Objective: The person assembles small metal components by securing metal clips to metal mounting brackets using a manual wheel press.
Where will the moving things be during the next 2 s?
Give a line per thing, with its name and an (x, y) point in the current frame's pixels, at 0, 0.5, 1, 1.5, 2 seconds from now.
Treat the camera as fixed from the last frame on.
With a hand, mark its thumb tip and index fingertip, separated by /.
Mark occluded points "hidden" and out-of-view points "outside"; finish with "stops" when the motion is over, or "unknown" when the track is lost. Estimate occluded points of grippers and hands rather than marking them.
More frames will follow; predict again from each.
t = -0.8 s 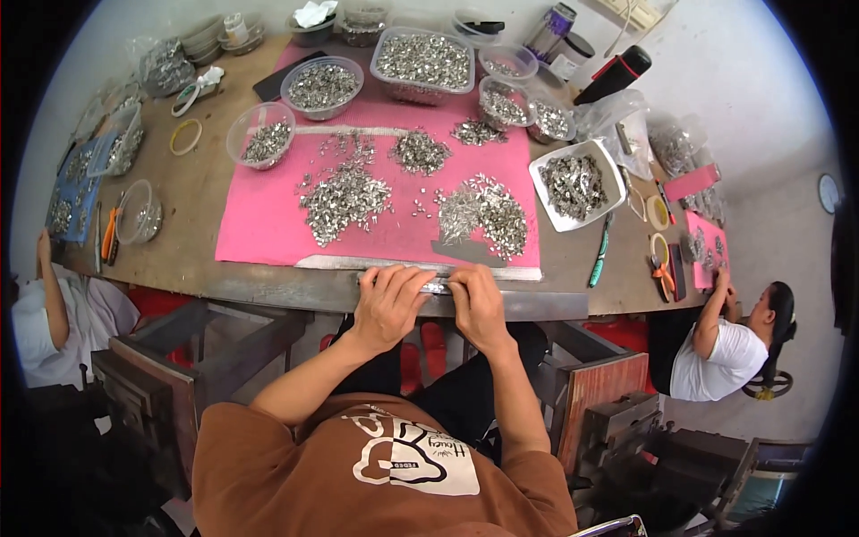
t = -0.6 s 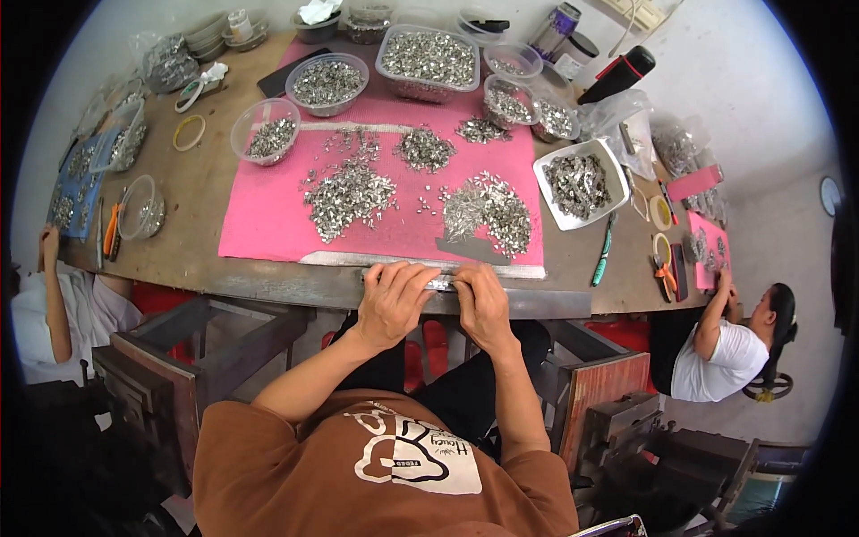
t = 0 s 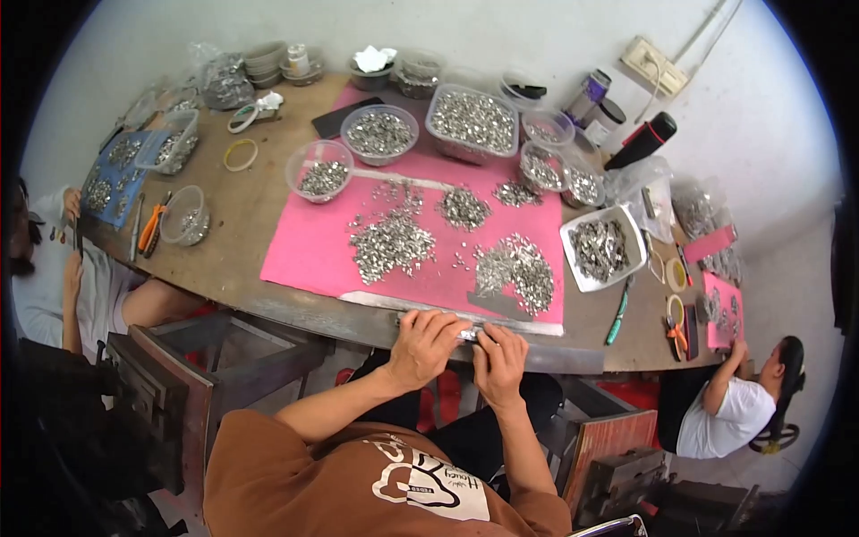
bunch of small silver metal clips: (396, 200) (396, 200) (390, 202) (380, 209) (384, 213)
left hand: (456, 340)/(464, 320) (399, 198)/(416, 178) (392, 201)/(402, 183) (384, 214)/(398, 186) (398, 222)/(403, 207)
right hand: (479, 344)/(481, 335) (449, 229)/(440, 213) (426, 210)/(417, 185) (417, 213)/(404, 193) (411, 217)/(410, 209)

